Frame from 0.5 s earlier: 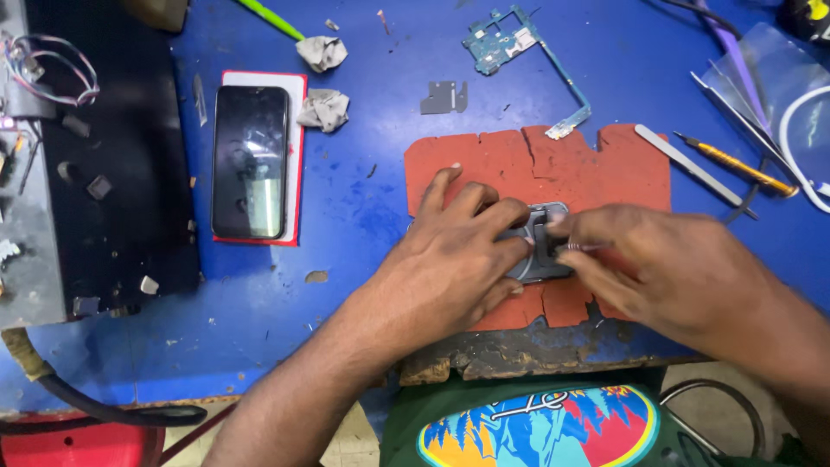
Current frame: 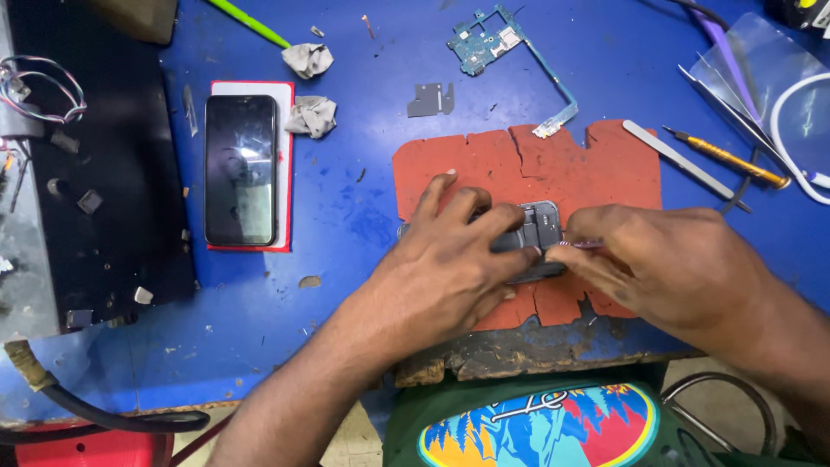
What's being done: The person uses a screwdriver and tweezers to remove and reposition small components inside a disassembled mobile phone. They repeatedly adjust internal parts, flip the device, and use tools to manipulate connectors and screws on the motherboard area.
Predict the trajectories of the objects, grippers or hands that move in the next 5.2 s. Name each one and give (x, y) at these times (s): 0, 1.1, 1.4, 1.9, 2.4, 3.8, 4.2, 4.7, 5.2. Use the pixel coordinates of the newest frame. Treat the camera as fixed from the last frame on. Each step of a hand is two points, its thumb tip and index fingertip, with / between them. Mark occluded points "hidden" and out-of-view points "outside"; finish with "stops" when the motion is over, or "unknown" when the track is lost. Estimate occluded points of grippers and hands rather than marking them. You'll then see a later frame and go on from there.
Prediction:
purple precision screwdriver: (589, 244) (577, 249) (556, 237) (550, 229) (582, 246) (583, 137) (593, 150) (597, 171) (648, 206)
left hand: (505, 292)/(532, 256) (506, 280)/(537, 251) (507, 280)/(534, 250) (507, 284)/(533, 252) (511, 285)/(537, 253) (499, 217)/(482, 179) (492, 210)/(479, 197) (492, 207)/(480, 195) (498, 243)/(498, 226)
right hand: (570, 268)/(568, 237) (572, 263)/(576, 233) (577, 276)/(565, 240) (560, 271)/(555, 238) (577, 268)/(575, 232) (567, 159)/(613, 92) (566, 169)/(620, 116) (573, 185)/(640, 136) (618, 214)/(664, 177)

